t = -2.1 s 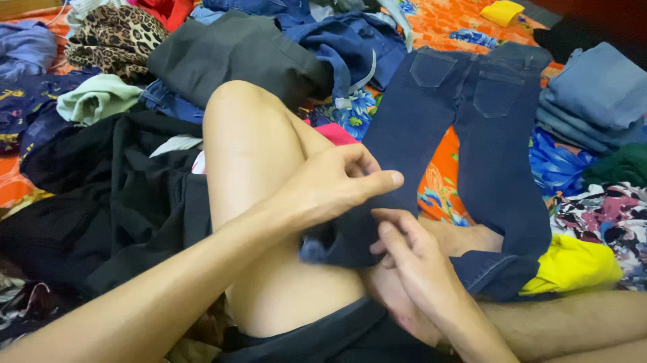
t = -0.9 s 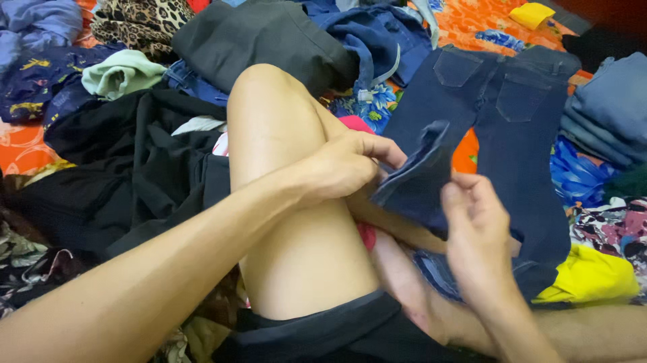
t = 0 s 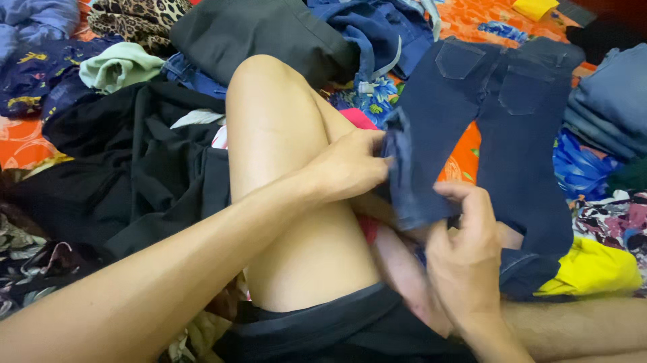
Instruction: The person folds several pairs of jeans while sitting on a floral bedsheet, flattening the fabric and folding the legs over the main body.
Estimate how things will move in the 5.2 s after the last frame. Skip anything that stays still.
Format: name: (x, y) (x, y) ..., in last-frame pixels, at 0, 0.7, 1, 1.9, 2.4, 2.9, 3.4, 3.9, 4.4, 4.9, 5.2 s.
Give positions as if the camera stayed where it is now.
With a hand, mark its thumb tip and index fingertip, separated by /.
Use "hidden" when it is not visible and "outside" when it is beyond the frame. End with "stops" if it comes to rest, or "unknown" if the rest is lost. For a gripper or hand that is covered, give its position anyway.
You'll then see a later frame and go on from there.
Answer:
dark blue jeans: (491, 125) (506, 142) (506, 146) (517, 143) (515, 133) (510, 128) (506, 129) (506, 133) (504, 131) (499, 130) (496, 131)
left hand: (404, 170)/(403, 173) (381, 196)/(375, 174) (369, 207)/(364, 206) (388, 226)/(367, 215) (402, 188)/(405, 180) (420, 182)/(417, 178) (406, 177)/(393, 156) (393, 178)/(381, 167) (409, 185)/(411, 163) (406, 185)/(407, 153) (403, 184)/(406, 153)
right hand: (439, 221)/(440, 198) (433, 223)/(422, 227) (414, 235)/(440, 230) (413, 249)/(411, 236) (460, 209)/(462, 200) (449, 185)/(447, 179) (431, 194)/(431, 196) (421, 205)/(443, 200) (409, 226)/(422, 183) (409, 220)/(425, 182) (413, 221)/(431, 182)

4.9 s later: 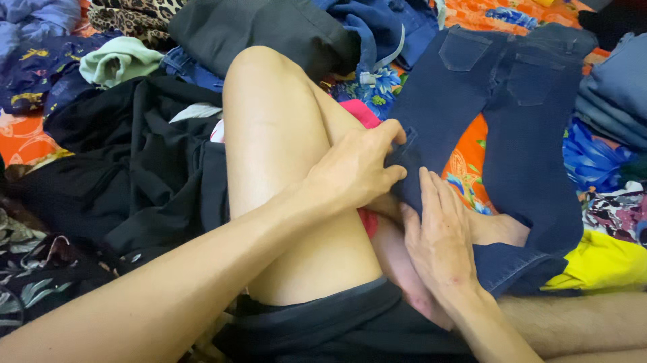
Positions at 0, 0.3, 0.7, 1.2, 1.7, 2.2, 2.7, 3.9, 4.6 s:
dark blue jeans: (498, 119) (495, 120) (496, 122) (501, 123) (514, 137) (518, 141) (519, 136) (509, 130) (508, 131)
left hand: (402, 177)/(403, 144) (398, 176)/(402, 144) (395, 183)/(397, 177) (378, 207)/(406, 180) (411, 184)/(421, 172) (428, 204)/(433, 185) (418, 211)/(418, 204) (430, 159)/(399, 134) (427, 160)/(414, 147)
right hand: (407, 213)/(423, 174) (411, 214)/(429, 174) (405, 219)/(420, 178) (426, 232)/(418, 182) (484, 203)/(476, 183) (465, 222)/(466, 198) (446, 236)/(453, 215) (464, 168)/(466, 186) (473, 150)/(471, 166)

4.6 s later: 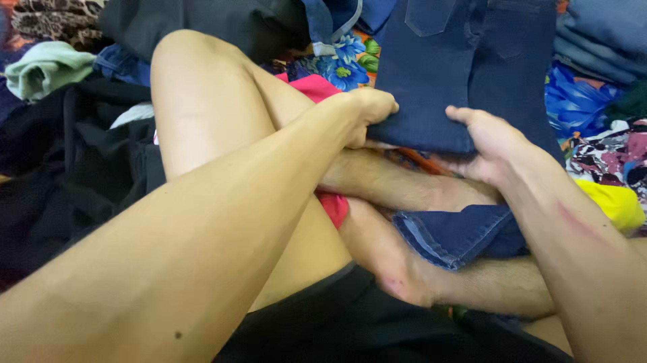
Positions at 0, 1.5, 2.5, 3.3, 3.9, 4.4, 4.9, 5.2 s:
dark blue jeans: (480, 86) (490, 67) (482, 63) (497, 65) (531, 90) (530, 103) (525, 104) (541, 106)
left hand: (398, 129)/(386, 117) (407, 113)/(393, 116) (417, 128)/(406, 106) (426, 135)/(418, 106) (554, 219)/(516, 193) (599, 275)/(527, 265) (592, 237)/(535, 230) outside/(564, 227)
right hand: (445, 112)/(447, 130) (460, 145)/(449, 132) (429, 122)/(438, 92) (546, 124)/(548, 144) (550, 208)/(573, 194) (540, 206)/(527, 221) (555, 204)/(525, 214) (586, 198)/(541, 213)

